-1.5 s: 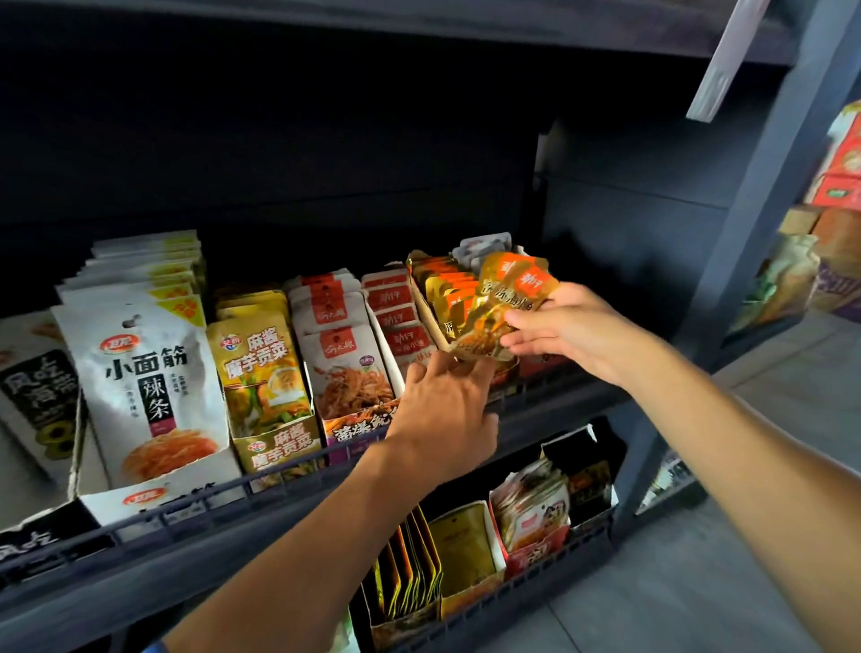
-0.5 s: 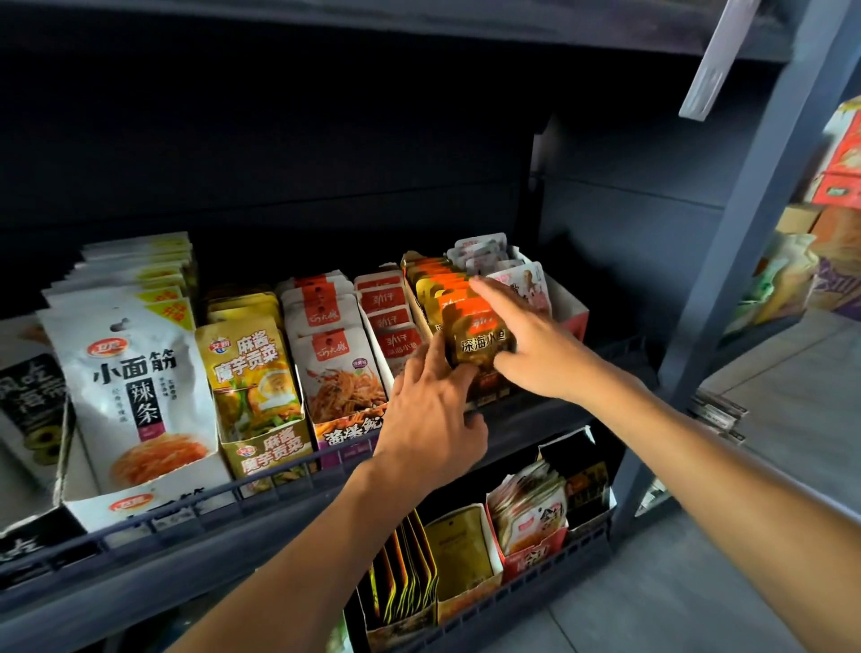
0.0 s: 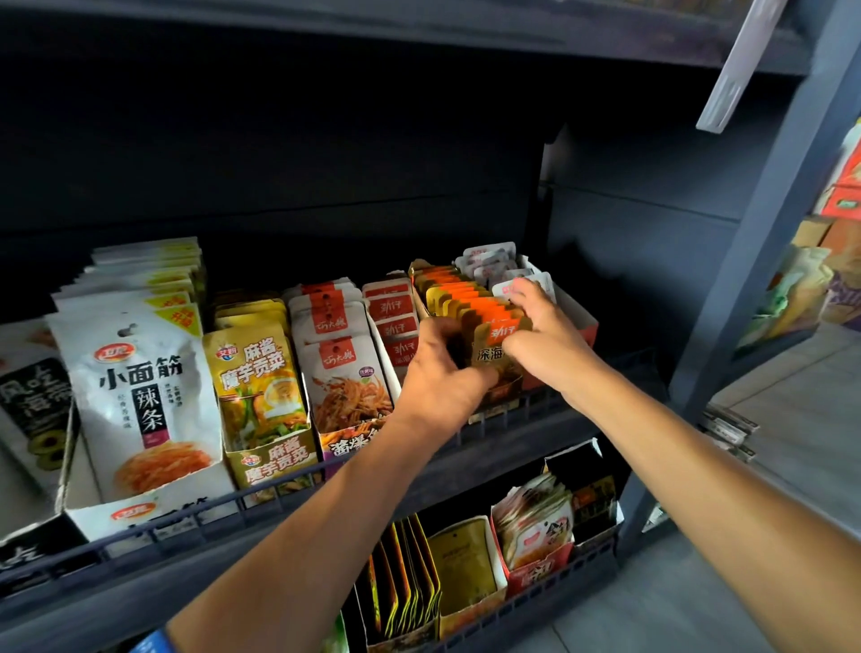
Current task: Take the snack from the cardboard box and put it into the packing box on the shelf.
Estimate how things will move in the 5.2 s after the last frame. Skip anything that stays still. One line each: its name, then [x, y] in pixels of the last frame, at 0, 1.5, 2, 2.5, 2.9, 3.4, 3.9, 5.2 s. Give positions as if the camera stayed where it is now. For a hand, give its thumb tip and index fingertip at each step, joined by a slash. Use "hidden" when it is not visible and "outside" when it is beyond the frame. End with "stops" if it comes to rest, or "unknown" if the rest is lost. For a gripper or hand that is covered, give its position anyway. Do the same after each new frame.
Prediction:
left hand: [492, 374]/[468, 326] outside unknown
right hand: [503, 350]/[500, 274] outside outside outside outside outside outside outside

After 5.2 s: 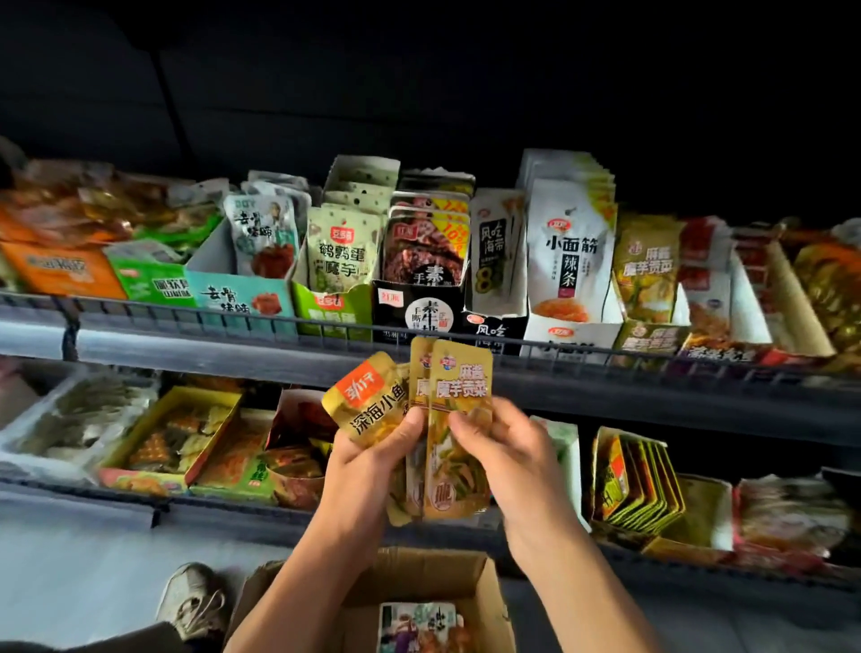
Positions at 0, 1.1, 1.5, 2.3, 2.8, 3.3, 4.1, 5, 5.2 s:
yellow konjac snack packets: [455, 428] [663, 262] [655, 270] stops
pair of gold and orange fish snack packets: [374, 411] [510, 325] [592, 336] outside outside outside outside outside outside
left hand: [419, 414]/[435, 405] [543, 321]/[533, 311] [612, 361]/[608, 315] [826, 362]/[838, 315] outside outside outside/[858, 355] [852, 380]/[859, 359] [847, 378]/[860, 356]
right hand: [446, 414]/[454, 401] [651, 282]/[676, 241] [572, 320]/[583, 299] outside/[851, 336] outside outside outside outside outside

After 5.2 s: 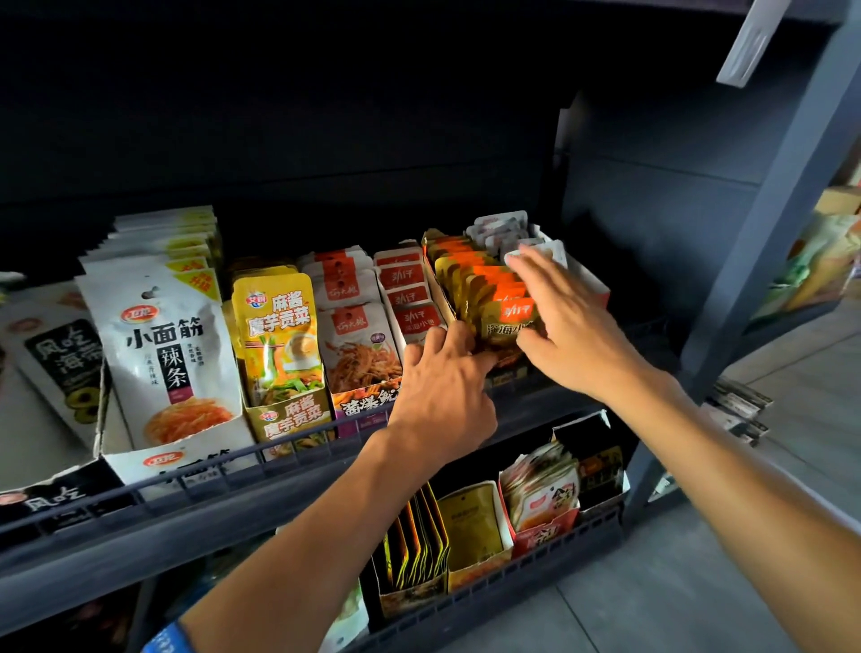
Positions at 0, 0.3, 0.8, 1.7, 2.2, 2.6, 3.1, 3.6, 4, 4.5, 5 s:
single gold and orange fish snack packet: hidden hidden hidden outside outside outside outside outside outside [573, 205] [476, 285]
pair of white and green snack packets: hidden hidden hidden outside outside outside outside outside outside [252, 497] [266, 495]
purple and white squid snack packet: hidden hidden hidden outside outside outside outside outside outside [331, 566] [341, 565]
left hand: [483, 384]/[493, 355] [483, 404]/[492, 354] outside outside outside outside outside outside outside [323, 531]/[306, 469] [331, 530]/[324, 469]
right hand: [519, 328]/[503, 258] [522, 327]/[543, 250] outside/[308, 573] outside outside outside outside outside [242, 612]/[222, 625] [597, 213]/[611, 195] [535, 275]/[530, 238]

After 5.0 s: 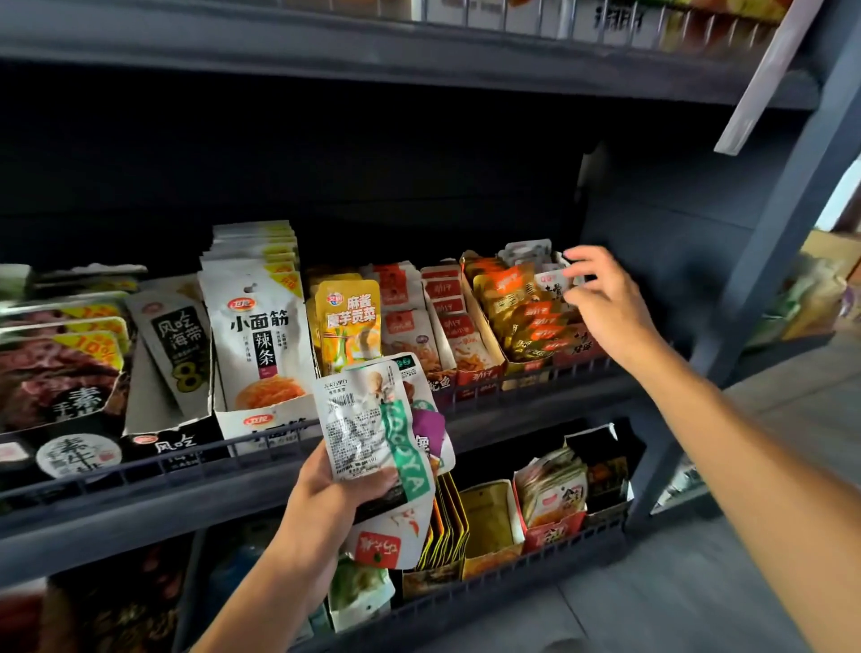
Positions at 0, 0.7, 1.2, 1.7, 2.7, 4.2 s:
pair of white and green snack packets: [373, 434] [376, 439] [375, 439] [382, 444] [381, 443] [157, 481]
purple and white squid snack packet: [404, 509] [405, 514] [401, 514] [407, 521] [408, 524] outside
left hand: [396, 482]/[391, 434] [402, 485]/[395, 435] [401, 486]/[394, 435] [406, 491]/[398, 442] [407, 488]/[399, 440] outside/[10, 539]
right hand: [561, 293]/[558, 262] [520, 272]/[492, 259] [537, 271]/[527, 267] [512, 355]/[522, 296] [490, 310]/[516, 259] [151, 468]/[210, 413]

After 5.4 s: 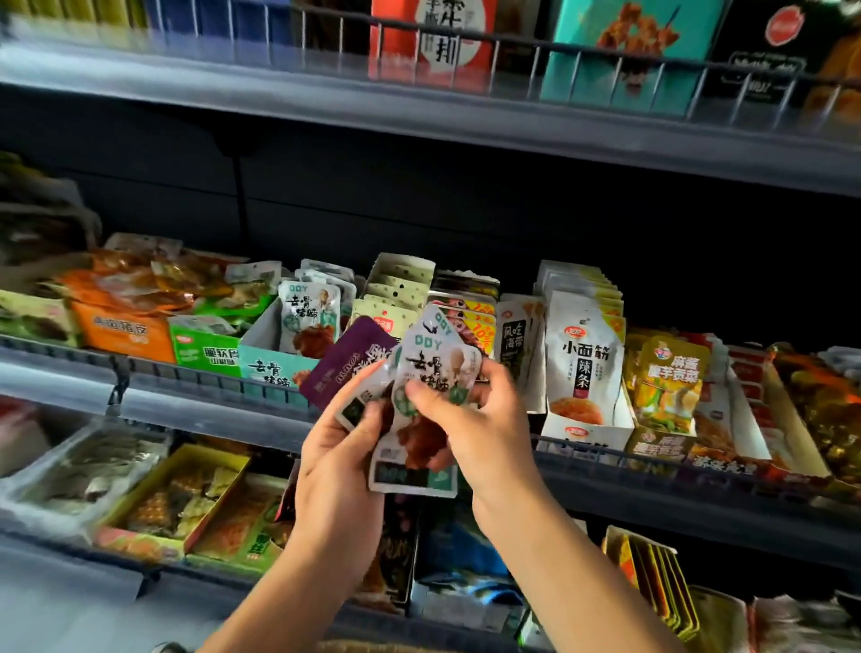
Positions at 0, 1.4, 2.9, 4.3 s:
pair of white and green snack packets: [424, 408] [302, 319] hidden hidden
purple and white squid snack packet: [350, 373] [149, 339] [808, 379] hidden
left hand: [379, 407]/[392, 368] [201, 353]/[149, 311] [607, 456]/[608, 426] outside
right hand: [404, 378]/[454, 350] [291, 284]/[305, 266] [779, 377]/[778, 355] outside

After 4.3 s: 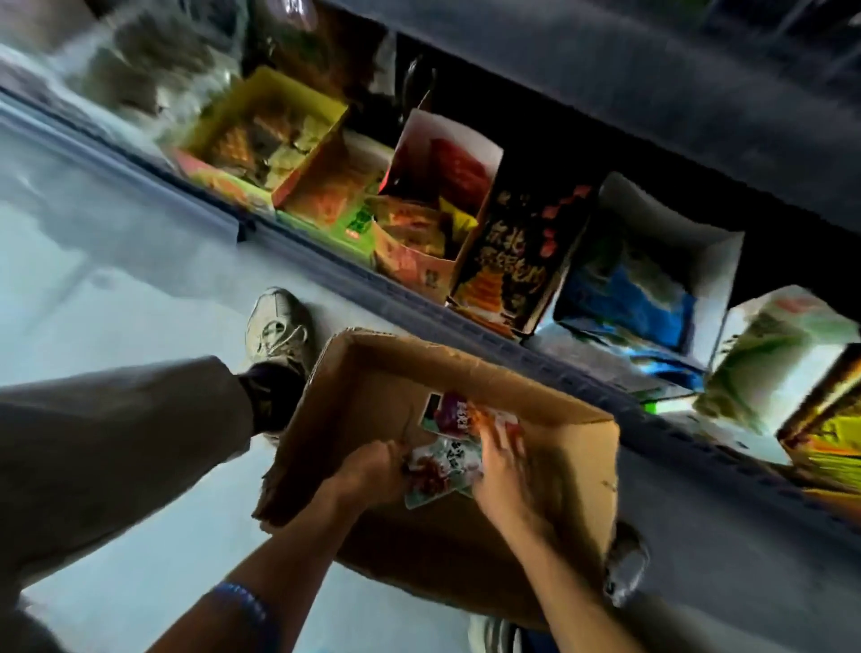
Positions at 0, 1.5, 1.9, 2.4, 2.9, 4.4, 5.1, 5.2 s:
purple and white squid snack packet: [474, 420] [536, 411] [570, 457] hidden hidden hidden hidden hidden
bunch of white and green snack packets: [444, 470] [501, 462] [451, 472] [582, 488] outside hidden hidden hidden
left hand: [411, 471]/[407, 460] [483, 494]/[478, 460] [456, 439]/[471, 434] [680, 450]/[688, 311] unknown
right hand: [479, 467]/[482, 411] [519, 432]/[531, 433] [527, 426]/[529, 395] unknown

